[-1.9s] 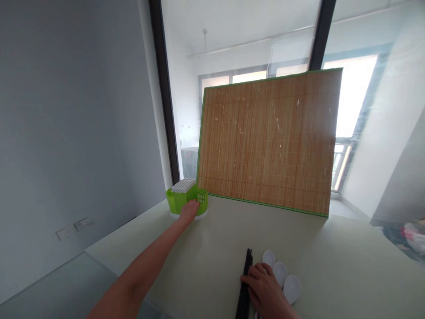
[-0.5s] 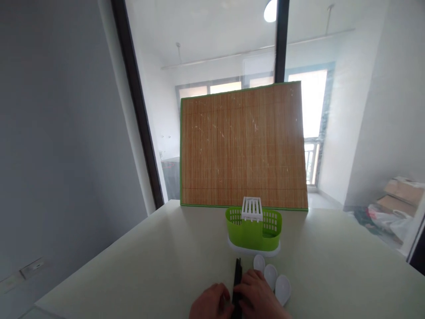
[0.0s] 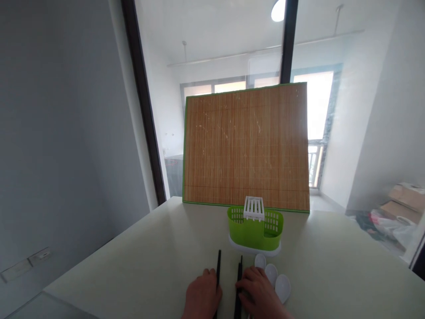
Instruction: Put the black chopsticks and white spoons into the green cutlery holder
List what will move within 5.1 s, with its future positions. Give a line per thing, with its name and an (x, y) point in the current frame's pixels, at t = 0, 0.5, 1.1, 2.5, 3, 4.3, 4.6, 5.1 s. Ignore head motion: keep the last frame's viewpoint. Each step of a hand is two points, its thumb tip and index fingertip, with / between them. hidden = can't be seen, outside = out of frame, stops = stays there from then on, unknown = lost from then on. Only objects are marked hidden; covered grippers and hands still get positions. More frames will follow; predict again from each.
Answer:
pair of black chopsticks: (218, 279) (213, 268) (222, 247) (244, 205) (244, 210) stops
pair of black chopsticks: (238, 291) (238, 291) (238, 291) (238, 291) (238, 291) (217, 274) (219, 266) (226, 266)
left hand: (216, 288)/(215, 283) (206, 276)/(211, 277) (220, 247)/(220, 250) (244, 207)/(243, 204) (245, 210)/(243, 208) (213, 275)/(215, 275) (221, 256)/(223, 251) (226, 267)/(228, 265)
right hand: (243, 298)/(236, 291) (244, 296)/(236, 291) (231, 275)/(230, 257) (239, 275)/(235, 278) (239, 276)/(235, 279) (242, 269)/(238, 269) (228, 290)/(225, 274) (227, 293)/(224, 294)

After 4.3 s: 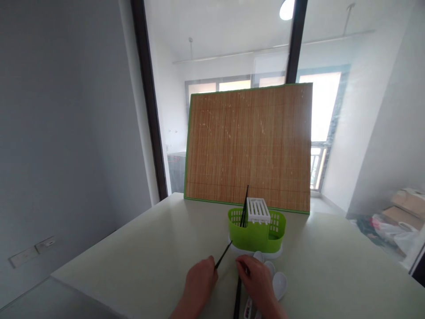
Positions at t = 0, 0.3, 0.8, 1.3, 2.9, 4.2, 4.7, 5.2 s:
pair of black chopsticks: (216, 267) (219, 258) (225, 259) (216, 200) (243, 208) hidden hidden hidden
pair of black chopsticks: (238, 295) (238, 295) (238, 295) (238, 295) (236, 289) (231, 256) (232, 261) (232, 193)
left hand: (212, 268)/(214, 269) (220, 250)/(222, 245) (225, 260)/(227, 259) (220, 205)/(219, 204) (228, 306)/(230, 293) (230, 262)/(231, 256) (231, 260)/(234, 257) (235, 190)/(233, 189)
right hand: (240, 264)/(236, 264) (226, 283)/(224, 268) (225, 285)/(222, 286) (234, 270)/(230, 261) (248, 252)/(244, 250) (229, 277)/(228, 281) (229, 280)/(228, 283) (233, 274)/(228, 275)

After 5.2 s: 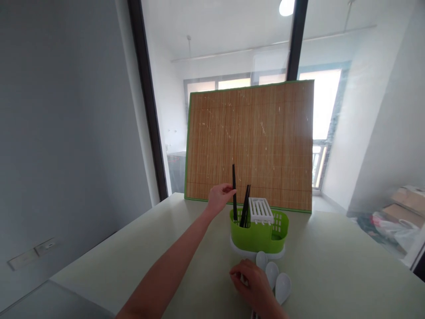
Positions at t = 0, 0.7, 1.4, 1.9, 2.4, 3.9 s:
pair of black chopsticks: (234, 193) (243, 207) hidden hidden hidden hidden
white spoon: (261, 262) (261, 262) (261, 267) (261, 270) (228, 199) (238, 211)
left hand: (236, 190)/(234, 189) (243, 206)/(241, 206) (235, 222)/(237, 224) (261, 256)/(259, 261) (225, 194)/(223, 196) (269, 263)/(265, 268)
right hand: (235, 276)/(231, 277) (237, 282)/(230, 282) (252, 256)/(248, 255) (263, 249)/(260, 249) (238, 276)/(235, 279) (246, 269)/(243, 269)

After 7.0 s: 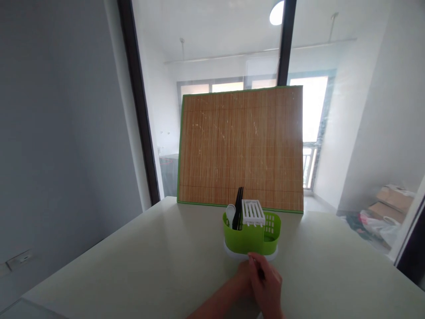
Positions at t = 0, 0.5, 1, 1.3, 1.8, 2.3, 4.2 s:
green cutlery holder: (251, 234) (251, 234) (251, 234) (251, 234) (251, 234) (251, 235) (326, 219)
white spoon: hidden (236, 252) (229, 239) (228, 203) (230, 214) hidden hidden
right hand: (252, 264)/(250, 257) (235, 265)/(237, 262) (238, 263)/(236, 262) (242, 261)/(239, 260) (241, 263)/(236, 261) (271, 248)/(270, 240) (344, 228)/(347, 223)

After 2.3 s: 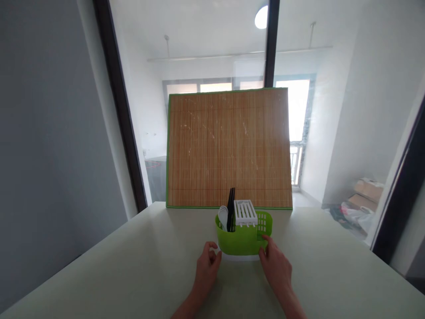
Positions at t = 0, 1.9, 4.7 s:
green cutlery holder: (244, 235) (314, 213) (308, 216)
left hand: (219, 249)/(217, 248) (235, 273)/(235, 272) (238, 278)/(233, 284)
right hand: (264, 246)/(263, 238) (329, 221)/(331, 216) (320, 228)/(323, 221)

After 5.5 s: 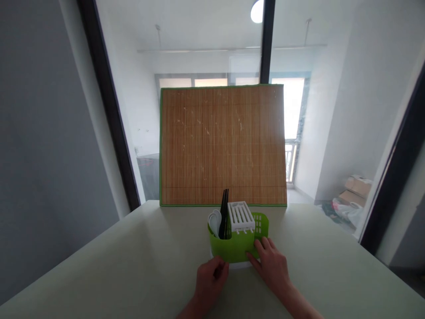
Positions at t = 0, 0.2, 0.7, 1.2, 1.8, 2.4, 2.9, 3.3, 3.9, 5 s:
bunch of white spoons: (214, 222) (214, 222) (216, 221) (216, 223) (185, 199) (111, 294) (117, 295) (121, 291) stops
bunch of black chopsticks: (224, 215) (224, 215) (224, 215) (224, 215) (224, 215) (224, 215) (224, 215) (224, 215) (222, 214) (167, 190)
left hand: (226, 265)/(221, 276) (214, 247)/(212, 251) (222, 220)/(216, 215) (220, 221)/(217, 216) (187, 181)/(180, 182) (139, 269)/(143, 256) (148, 262)/(147, 254) (165, 233)/(160, 225) (229, 194)/(227, 193) (182, 175)/(176, 187)
right hand: (251, 251)/(256, 248) (250, 255)/(254, 249) (249, 256)/(254, 252) (249, 256)/(253, 254) (255, 256)/(253, 248) (255, 257)/(254, 249) stops

